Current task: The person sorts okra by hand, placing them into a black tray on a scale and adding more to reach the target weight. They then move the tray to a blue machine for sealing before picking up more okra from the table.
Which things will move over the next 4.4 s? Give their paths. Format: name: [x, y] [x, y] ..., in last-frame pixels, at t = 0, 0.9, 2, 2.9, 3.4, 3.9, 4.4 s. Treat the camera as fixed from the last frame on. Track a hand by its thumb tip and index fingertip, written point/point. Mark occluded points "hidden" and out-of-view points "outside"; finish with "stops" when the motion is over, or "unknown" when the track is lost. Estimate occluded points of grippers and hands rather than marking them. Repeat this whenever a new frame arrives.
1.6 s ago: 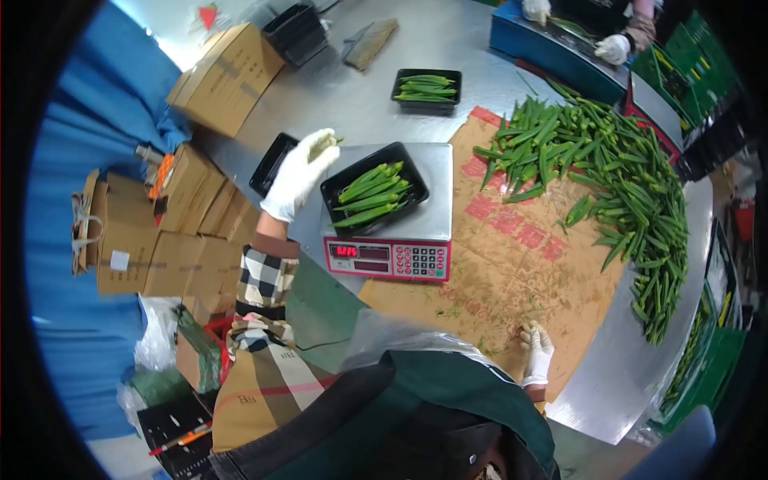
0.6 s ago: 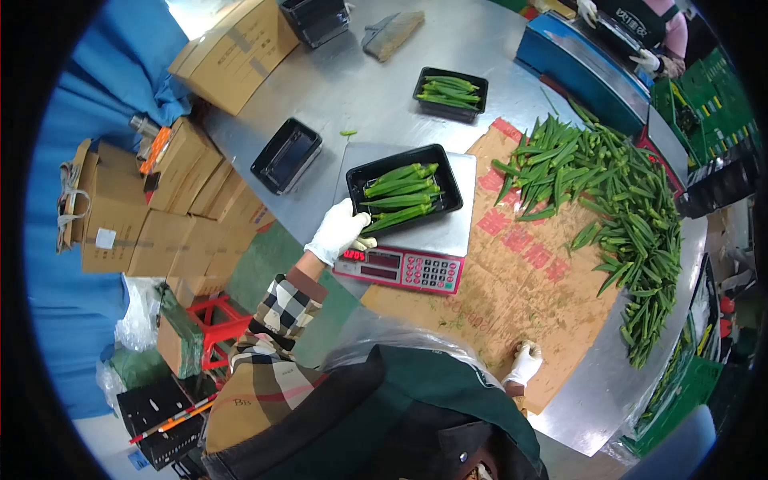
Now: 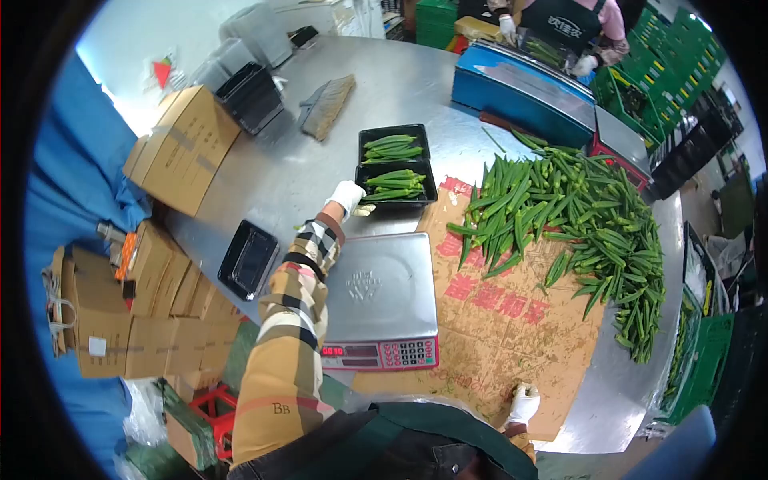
black plastic tray filled with okra: [396, 185] [402, 146] stops
black plastic tray: [247, 259] [255, 265] hidden [365, 296] stops
left hand: [365, 191]/[367, 192] [262, 273]/[262, 275] [508, 176]/[482, 163] [564, 309]/[563, 301] [560, 331]/[565, 317] [557, 373]/[561, 364] [518, 321]/[519, 315]
right hand: [520, 386]/[518, 388] [520, 383]/[520, 387] [591, 309]/[604, 306] [569, 326]/[574, 315] [546, 361]/[549, 347] [536, 378]/[538, 367] [550, 383]/[554, 375]

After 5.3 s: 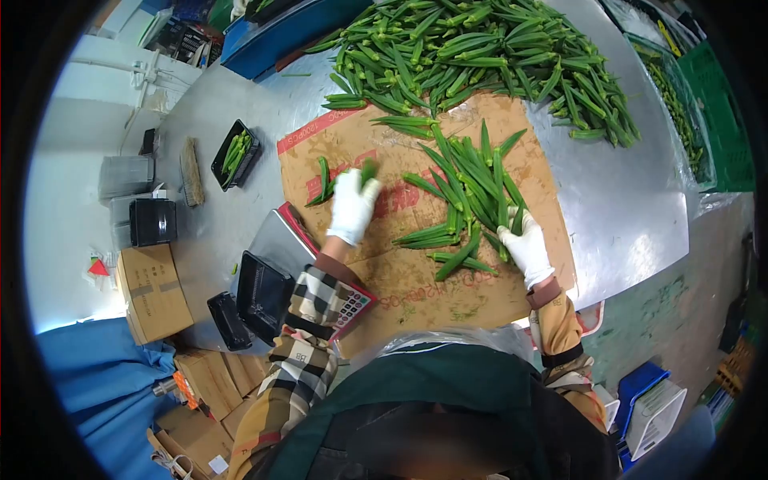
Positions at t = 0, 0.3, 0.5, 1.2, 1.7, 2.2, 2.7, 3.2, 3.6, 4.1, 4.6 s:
bunch of green okra pods: [365, 175] [315, 165] [327, 164] [415, 181] [391, 181] [429, 206] [443, 225] [399, 239] [245, 290] [260, 301] [255, 313]
left hand: [370, 183]/[362, 177] [319, 167]/[309, 166] [328, 172]/[315, 164] [408, 186]/[410, 169] [398, 192]/[389, 181] [442, 209]/[449, 201] [456, 235]/[450, 195] [375, 240]/[415, 211] [231, 308]/[252, 251] [263, 306]/[234, 276] [383, 302]/[393, 282]
right hand: [499, 227]/[504, 215] [477, 192]/[487, 173] [478, 188]/[489, 170] [473, 197]/[480, 177] [476, 204]/[484, 187] [451, 206]/[453, 192] [456, 208]/[454, 193] [484, 216]/[437, 214] [503, 227]/[504, 212] [465, 273]/[456, 248] [405, 300]/[395, 285]

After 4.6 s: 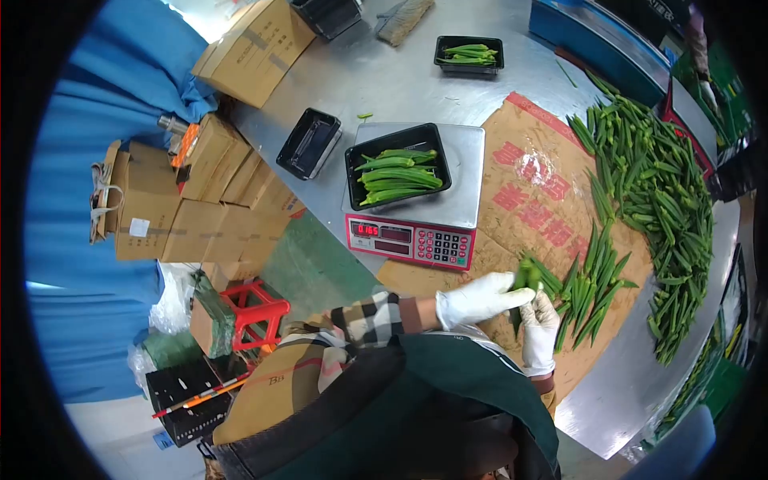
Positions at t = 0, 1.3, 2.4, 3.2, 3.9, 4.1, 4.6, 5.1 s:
black plastic tray: [397, 167] [398, 167] [512, 69] stops
black plastic tray: [308, 143] [308, 143] [308, 143] [320, 145] [402, 168] stops
bunch of green okra pods: [398, 175] [398, 172] [512, 67] stops
bunch of green okra pods: hidden hidden hidden hidden hidden hidden [579, 249] [567, 280]
bunch of green okra pods: hidden [525, 285] [547, 300] [540, 345] [615, 290] [629, 315] [610, 304] [598, 316]
left hand: [529, 294]/[533, 285] [356, 180]/[355, 180] [400, 71]/[385, 60] [312, 151]/[306, 152] [502, 240]/[520, 220] [579, 288]/[589, 285] [576, 256]/[581, 249] [561, 286]/[561, 274]
right hand: [524, 304]/[526, 286] [518, 303]/[518, 294] [537, 312]/[549, 297] [530, 344]/[538, 341] [612, 290]/[619, 290] [628, 312]/[627, 307] [604, 312]/[615, 310] [590, 322]/[605, 321]

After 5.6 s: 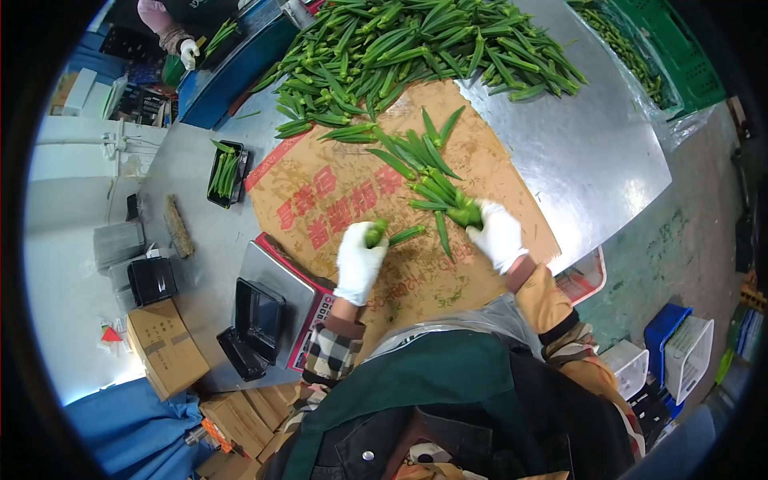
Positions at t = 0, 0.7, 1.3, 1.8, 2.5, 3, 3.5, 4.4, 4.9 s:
bunch of green okra pods: [376, 233] [425, 213] [432, 206] [429, 210] [376, 197] [499, 305] [427, 260] [387, 265] [401, 283]
bunch of green okra pods: [466, 215] [442, 183] [455, 192] [465, 219] [503, 220] [539, 222] [472, 212] [459, 253] [441, 274]
left hand: [385, 238]/[376, 228] [419, 222]/[426, 206] [423, 203]/[425, 196] [421, 206]/[426, 198] [391, 204]/[387, 193] [500, 303]/[501, 300] [445, 275]/[449, 259] [412, 267]/[407, 252] [415, 282]/[415, 263]
right hand: [471, 227]/[477, 203] [451, 194]/[456, 172] [469, 206]/[472, 186] [454, 230]/[455, 219] [492, 224]/[495, 215] [528, 231]/[533, 208] [486, 217]/[488, 207] [446, 270]/[445, 249] [431, 289]/[429, 263]

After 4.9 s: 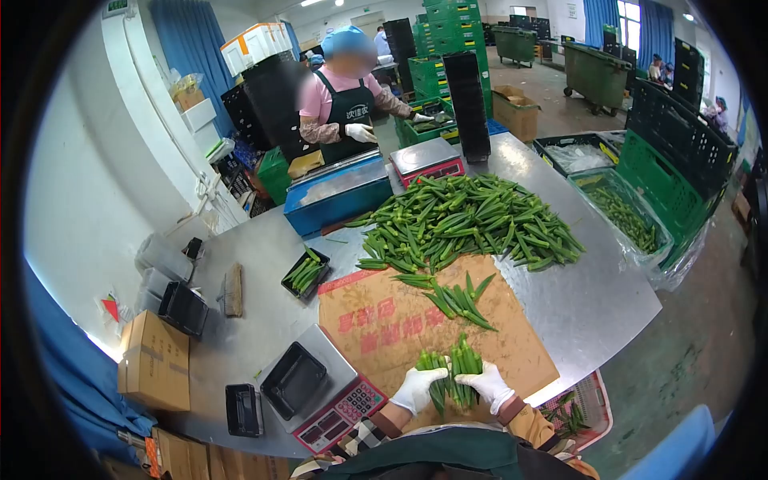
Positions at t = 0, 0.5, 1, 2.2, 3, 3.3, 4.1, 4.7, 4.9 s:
black plastic tray: [294, 380] [294, 380] [294, 380] [294, 380] [301, 376] [300, 352] [296, 275] stops
bunch of green okra pods: [433, 374] [423, 375] [350, 379] [291, 381] [300, 375] [301, 355] [295, 274] stops
bunch of green okra pods: [464, 370] [446, 371] hidden hidden hidden hidden hidden hidden hidden
left hand: [445, 371]/[447, 360] [401, 350]/[431, 347] [333, 367]/[361, 347] [226, 377]/[224, 373] [280, 388]/[259, 374] [274, 368]/[274, 361] [243, 340]/[233, 339] [251, 421]/[252, 420] [236, 415]/[235, 416]
right hand: [455, 378]/[457, 362] [453, 360]/[442, 357] [389, 363]/[367, 363] [465, 372]/[461, 372] [452, 374]/[449, 374] [453, 376]/[450, 375] [454, 369]/[452, 369] [448, 380]/[447, 377] [457, 377]/[456, 374]

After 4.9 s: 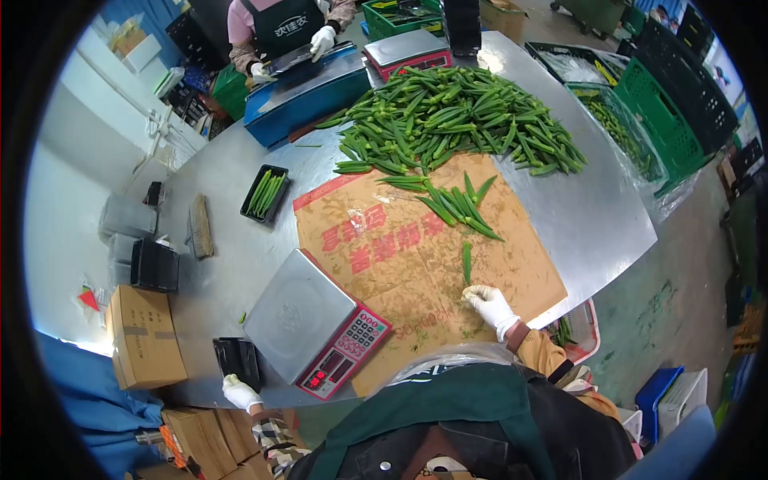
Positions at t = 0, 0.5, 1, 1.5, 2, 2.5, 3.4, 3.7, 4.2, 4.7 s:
black plastic tray: [238, 362] [288, 321] [286, 303] [286, 303] [286, 303] [286, 303] [286, 303] [286, 303] hidden hidden
bunch of green okra pods: hidden hidden [450, 207] [419, 173] [406, 179] [432, 179] [442, 220] [443, 212] [425, 234] [434, 230]
bunch of green okra pods: hidden [467, 252] [475, 225] [493, 185] [481, 171] [467, 200] [460, 186] [477, 182] [436, 191] [440, 197]
left hand: [232, 375]/[232, 376] [302, 347]/[288, 330] [444, 213]/[445, 204] [412, 181]/[413, 170] [412, 187]/[403, 174] [436, 189]/[424, 179] [433, 217]/[438, 211] [435, 211]/[444, 199] [412, 229]/[416, 226] [429, 224]/[431, 221]
right hand: [466, 297]/[463, 293] [461, 264]/[473, 253] [482, 236]/[485, 224] [489, 195]/[495, 182] [478, 181]/[486, 174] [471, 209]/[479, 196] [462, 200]/[468, 187] [478, 195]/[485, 185] [450, 187]/[451, 184] [454, 204]/[455, 196]

